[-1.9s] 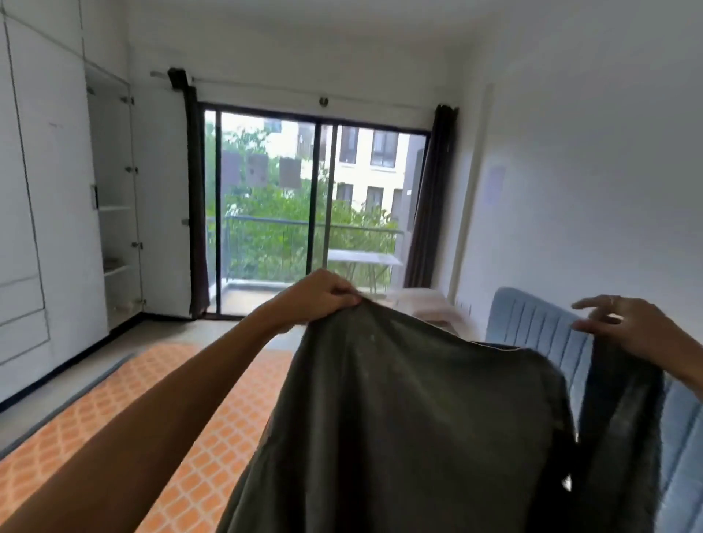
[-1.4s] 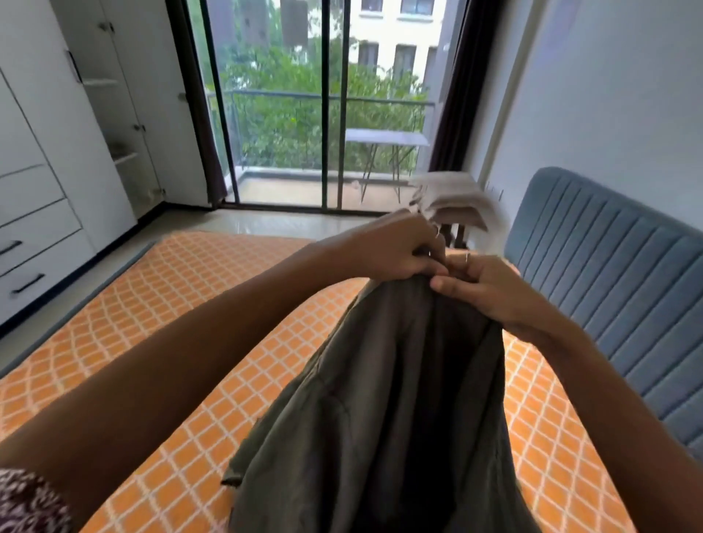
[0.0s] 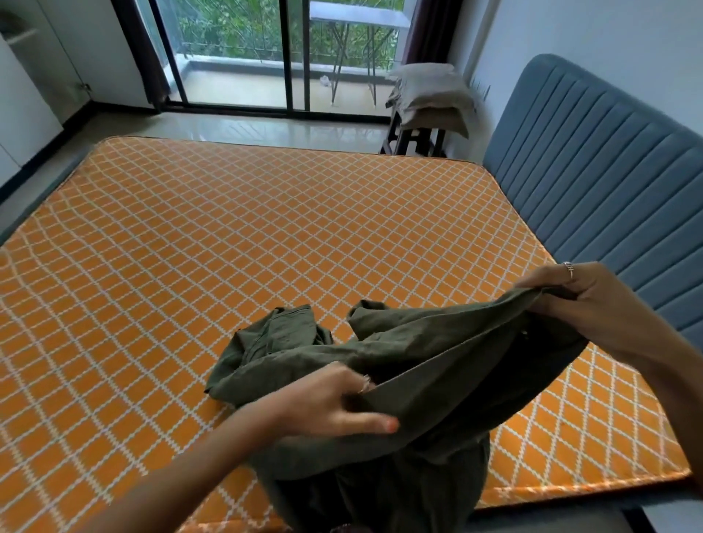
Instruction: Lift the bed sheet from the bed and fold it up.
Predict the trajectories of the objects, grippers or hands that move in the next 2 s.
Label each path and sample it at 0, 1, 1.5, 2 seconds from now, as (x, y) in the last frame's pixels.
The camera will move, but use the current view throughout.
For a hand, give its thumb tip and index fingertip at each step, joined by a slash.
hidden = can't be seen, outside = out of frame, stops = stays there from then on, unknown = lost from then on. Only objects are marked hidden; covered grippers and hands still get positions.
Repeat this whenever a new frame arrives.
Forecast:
dark olive green bed sheet: (390, 401) (401, 404) (387, 415) (391, 429)
left hand: (397, 418)/(363, 416) (374, 356)/(367, 365) (425, 388)/(415, 384) (427, 445)/(432, 424)
right hand: (538, 298)/(510, 295) (616, 395)/(583, 379) (631, 441)/(598, 427) (639, 486)/(625, 477)

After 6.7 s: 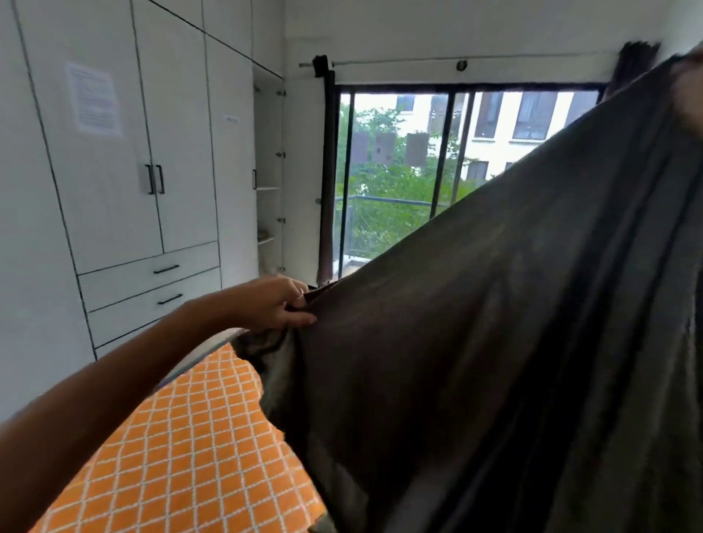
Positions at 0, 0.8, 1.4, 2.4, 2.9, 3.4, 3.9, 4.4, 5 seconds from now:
dark olive green bed sheet: hidden hidden hidden hidden hidden (320, 440) (327, 502) outside outside

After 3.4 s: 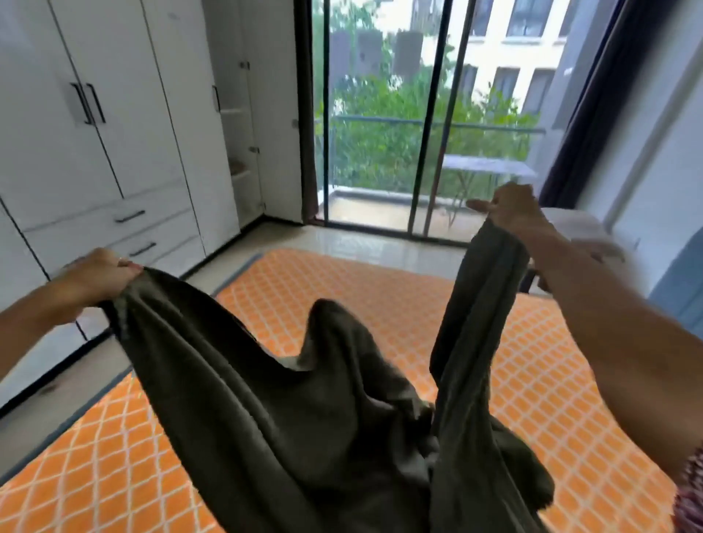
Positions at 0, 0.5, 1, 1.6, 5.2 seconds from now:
dark olive green bed sheet: (351, 423) (380, 510) outside outside outside
left hand: (160, 274)/(148, 284) (336, 444)/(338, 454) (353, 509)/(359, 509) outside unknown
right hand: (472, 205)/(495, 218) (390, 414)/(386, 422) outside/(367, 522) outside (304, 498)/(281, 503)

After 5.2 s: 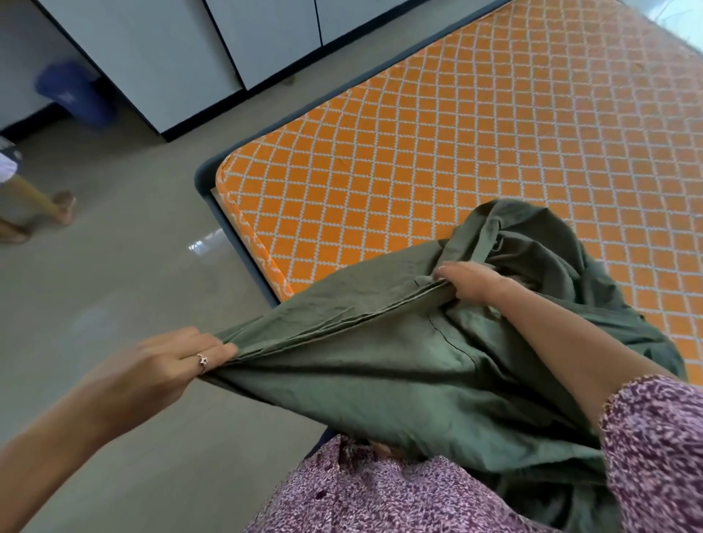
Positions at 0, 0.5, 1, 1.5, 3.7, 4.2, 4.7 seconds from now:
dark olive green bed sheet: (467, 363) (453, 352) (510, 309) outside hidden (673, 416) (653, 455)
right hand: (457, 285)/(434, 274) (432, 286)/(418, 281) (661, 153)/(651, 152) unknown

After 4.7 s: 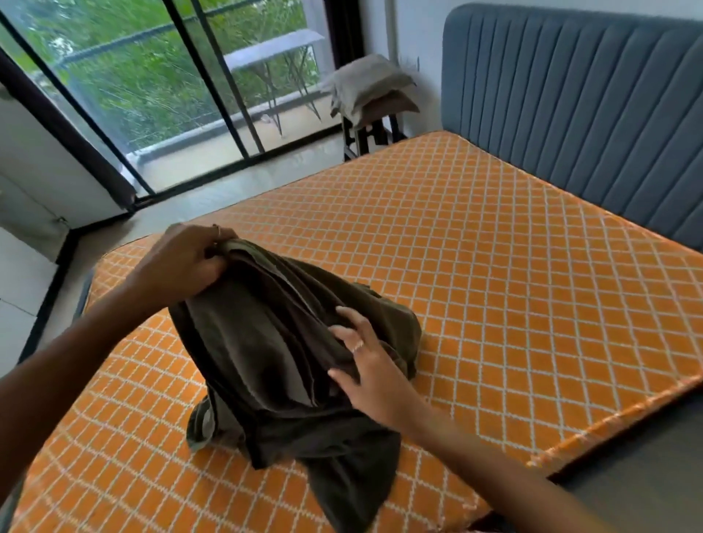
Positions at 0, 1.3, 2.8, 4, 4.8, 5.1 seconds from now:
dark olive green bed sheet: (297, 363) (262, 318) (295, 261) (312, 248) (324, 242) (329, 240)
left hand: (222, 254)/(255, 253) (15, 77)/(27, 69) (61, 96)/(41, 102) (104, 98)/(79, 108) (182, 83)/(157, 90) (203, 90)/(175, 100)
right hand: (329, 369)/(327, 328) (317, 429)/(336, 361) (528, 82)/(530, 52) (581, 45)/(576, 38) (591, 66)/(591, 60) (581, 91)/(586, 90)

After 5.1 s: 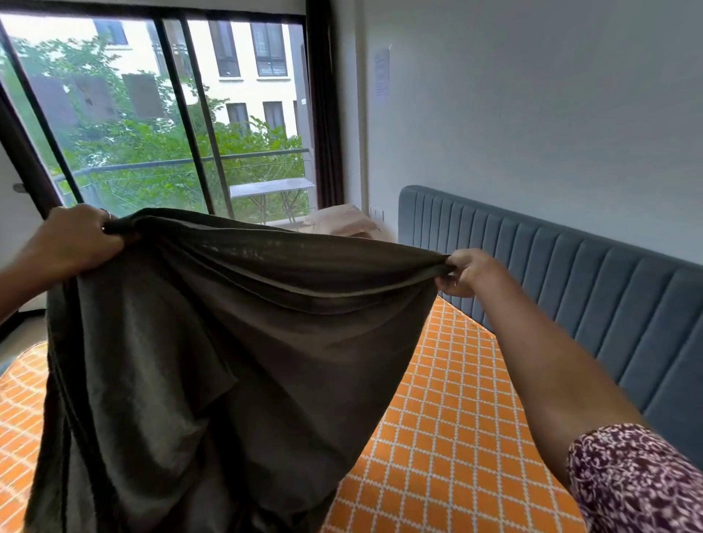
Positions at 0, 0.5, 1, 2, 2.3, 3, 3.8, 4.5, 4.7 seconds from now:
dark olive green bed sheet: (220, 363) (227, 361) (210, 360) (212, 349) (185, 324) outside (233, 341) (260, 508) (258, 514)
left hand: (144, 237)/(122, 239) (142, 237)/(129, 237) (94, 244)/(82, 245) (61, 245)/(41, 260) outside unknown
right hand: (441, 269)/(441, 270) (466, 253)/(467, 254) (431, 243)/(423, 241) (384, 209)/(389, 207) (356, 192)/(356, 192) outside (348, 203)/(363, 214) (270, 442)/(271, 452) (267, 451)/(269, 452)

